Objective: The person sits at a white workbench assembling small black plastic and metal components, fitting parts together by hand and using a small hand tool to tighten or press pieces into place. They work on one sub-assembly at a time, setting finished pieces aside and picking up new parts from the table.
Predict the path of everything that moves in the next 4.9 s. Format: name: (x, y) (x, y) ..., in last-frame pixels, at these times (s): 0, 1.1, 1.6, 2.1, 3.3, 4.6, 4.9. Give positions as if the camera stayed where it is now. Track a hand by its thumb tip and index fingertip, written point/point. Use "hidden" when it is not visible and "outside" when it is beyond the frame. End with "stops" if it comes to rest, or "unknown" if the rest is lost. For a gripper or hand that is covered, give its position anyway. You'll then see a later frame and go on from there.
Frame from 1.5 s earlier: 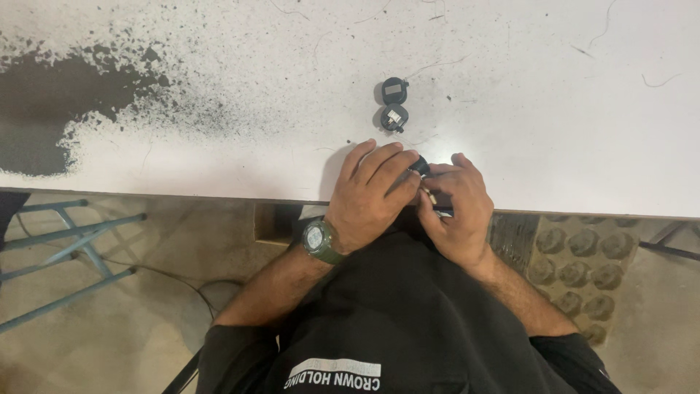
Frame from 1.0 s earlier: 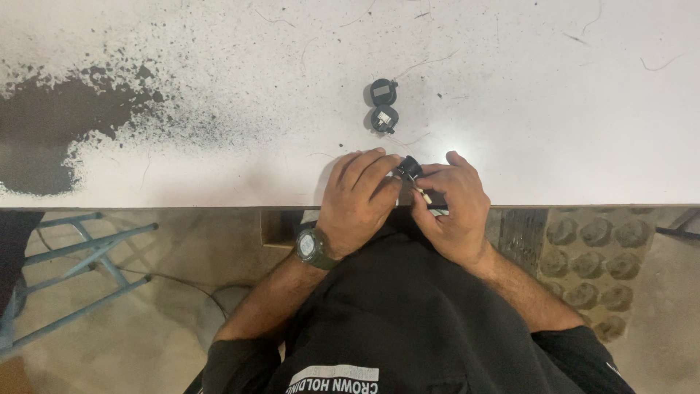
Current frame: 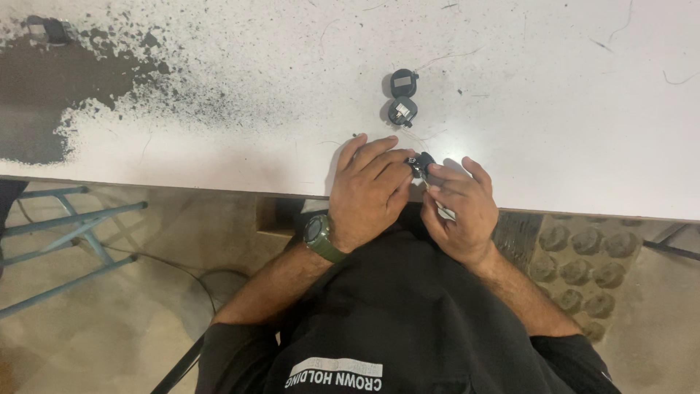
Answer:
small craft knife with cream collar: (436, 200) (442, 145) (432, 153) (437, 154) (440, 210) (454, 147) (451, 157)
black plastic bobbin with metal tab: (421, 164) (423, 162) (418, 176) (420, 172) (420, 176) (527, 106) (527, 106)
black plastic bobbin with metal tab: (402, 111) (402, 111) (402, 111) (402, 111) (402, 111) (435, 176) (432, 172)
left hand: (407, 179)/(406, 174) (397, 173)/(397, 162) (407, 172)/(403, 165) (402, 181)/(397, 176) (406, 188)/(397, 182) (423, 189)/(430, 172) (415, 191)/(419, 178)
right hand: (428, 192)/(435, 192) (417, 177)/(432, 155) (413, 189)/(423, 166) (420, 188)/(430, 164) (427, 197)/(432, 193) (436, 192)/(443, 160) (427, 187)/(444, 165)

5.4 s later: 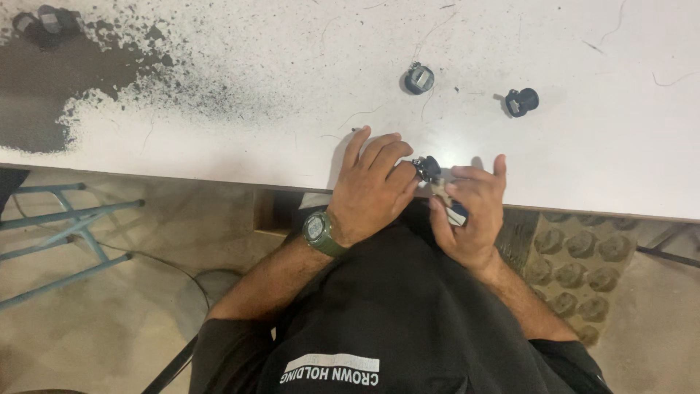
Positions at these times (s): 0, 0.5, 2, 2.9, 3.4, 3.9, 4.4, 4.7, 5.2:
small craft knife with cream collar: (446, 200) (442, 205) (427, 201) (433, 201) (441, 147) (441, 153) (443, 153) (440, 155) (439, 158)
left hand: (413, 183)/(408, 173) (397, 190)/(394, 186) (408, 182)/(408, 175) (400, 183)/(400, 178) (402, 171)/(405, 160) (398, 182)/(399, 177) (407, 183)/(403, 162) (413, 189)/(412, 182) (401, 181)/(399, 172)
right hand: (437, 194)/(447, 190) (431, 192)/(438, 188) (426, 200)/(433, 199) (425, 190)/(426, 185) (421, 179)/(431, 156) (422, 185)/(431, 166) (421, 184)/(434, 166) (418, 186)/(432, 168) (420, 189)/(431, 168)

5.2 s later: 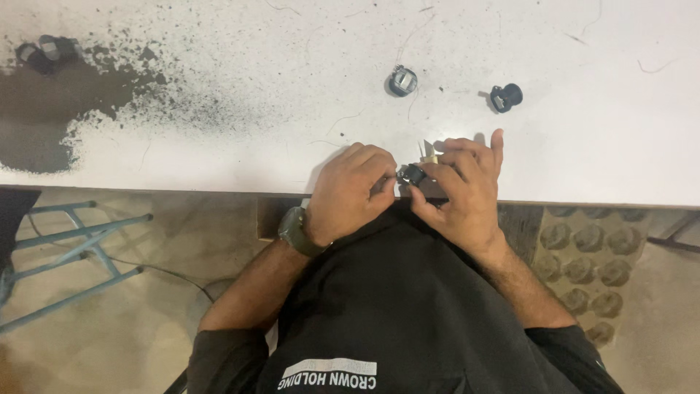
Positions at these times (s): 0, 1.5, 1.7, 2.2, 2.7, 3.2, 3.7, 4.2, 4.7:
small craft knife with cream collar: (430, 156) (483, 145) (445, 157) (430, 142) (437, 152) (457, 175) (436, 203) stops
black plastic bobbin with metal tab: (411, 174) (518, 125) stops
black plastic bobbin with metal tab: (402, 81) (404, 78) (387, 101) (411, 161) (419, 169) stops
left hand: (391, 181)/(389, 173) (402, 98)/(410, 58) (391, 112)/(392, 85) (419, 173)/(402, 149) (403, 184)/(414, 167) (401, 183)/(403, 173) stops
right hand: (414, 189)/(422, 167) (481, 161)/(475, 155) (448, 178)/(434, 172) (410, 182)/(420, 145) (413, 184)/(427, 159) (433, 188)/(439, 179) (426, 191)/(431, 188) (425, 193)/(430, 190) (423, 195)/(428, 195)

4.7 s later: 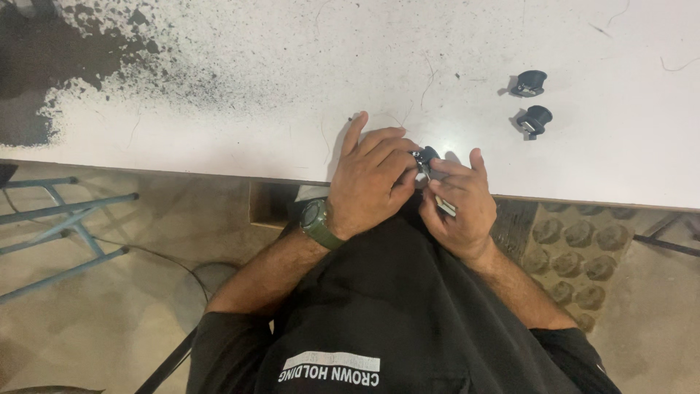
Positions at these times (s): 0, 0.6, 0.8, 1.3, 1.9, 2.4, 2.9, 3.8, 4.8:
small craft knife with cream collar: (441, 200) (454, 171) (443, 141) (440, 147) (437, 148) (433, 148) (450, 165) (518, 137) (452, 137)
black plastic bobbin with metal tab: (425, 159) (421, 157) (420, 158) (422, 164) (417, 163) (418, 165) (421, 163) (508, 114) hidden
left hand: (411, 172)/(410, 166) (406, 171)/(408, 150) (400, 167)/(410, 140) (411, 168)/(408, 159) (401, 167)/(402, 160) (409, 169)/(409, 162) (404, 171)/(394, 167) (415, 147)/(408, 131) (419, 179)/(431, 149)
right hand: (428, 186)/(435, 186) (446, 176)/(440, 171) (422, 175)/(435, 149) (414, 175)/(430, 159) (411, 176)/(426, 158) (410, 177)/(425, 161) (432, 182)/(439, 171) (506, 129)/(515, 121) (435, 177)/(440, 150)

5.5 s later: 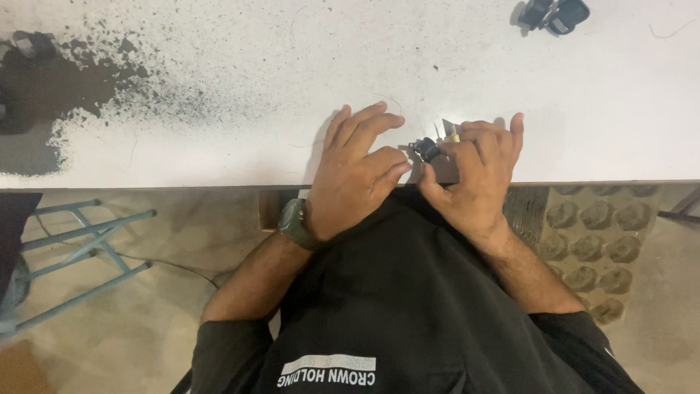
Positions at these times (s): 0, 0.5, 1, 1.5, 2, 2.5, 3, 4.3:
small craft knife with cream collar: (452, 135) (444, 142) (447, 164) (436, 191) (435, 191) (431, 193) (448, 129) (436, 148)
black plastic bobbin with metal tab: (425, 149) (420, 154) (415, 153) (416, 154) (417, 155) (414, 156) (417, 154) (415, 165)
left hand: (404, 172)/(399, 165) (413, 172)/(406, 164) (409, 178)/(397, 155) (404, 170)/(404, 166) (403, 166)/(401, 163) (401, 169)/(402, 161) (411, 140)/(398, 132) (400, 156)/(395, 153)
right hand: (427, 165)/(443, 149) (417, 169)/(437, 154) (435, 177)/(440, 171) (424, 178)/(429, 173) (424, 180)/(429, 175) (421, 179)/(423, 181) (422, 172)/(435, 144) (408, 177)/(421, 157)

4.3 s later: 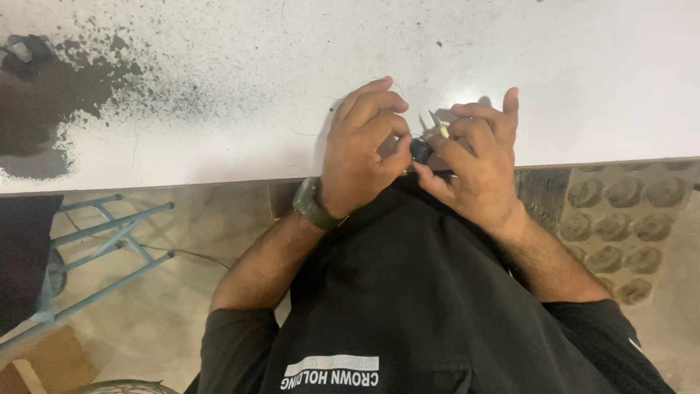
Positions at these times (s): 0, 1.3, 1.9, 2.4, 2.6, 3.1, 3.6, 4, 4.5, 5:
small craft knife with cream collar: (443, 130) (446, 183) (579, 38) (547, 20) (498, 67) (440, 111) (449, 118) (448, 167) (443, 172) (442, 173)
black plastic bobbin with metal tab: (420, 150) (430, 151) outside outside stops
black plastic bobbin with metal tab: hidden hidden hidden hidden (403, 107) (415, 133) (422, 135) stops
left hand: (405, 141)/(399, 138) (415, 158)/(401, 153) (396, 4)/outside unknown
right hand: (414, 162)/(428, 141) (435, 174)/(439, 166) (554, 54)/(574, 30) (546, 30)/(557, 18) (499, 91)/(491, 81) (418, 150)/(433, 125) (422, 150)/(442, 134) (440, 161)/(450, 150) (430, 159)/(435, 155) (430, 159)/(436, 157)

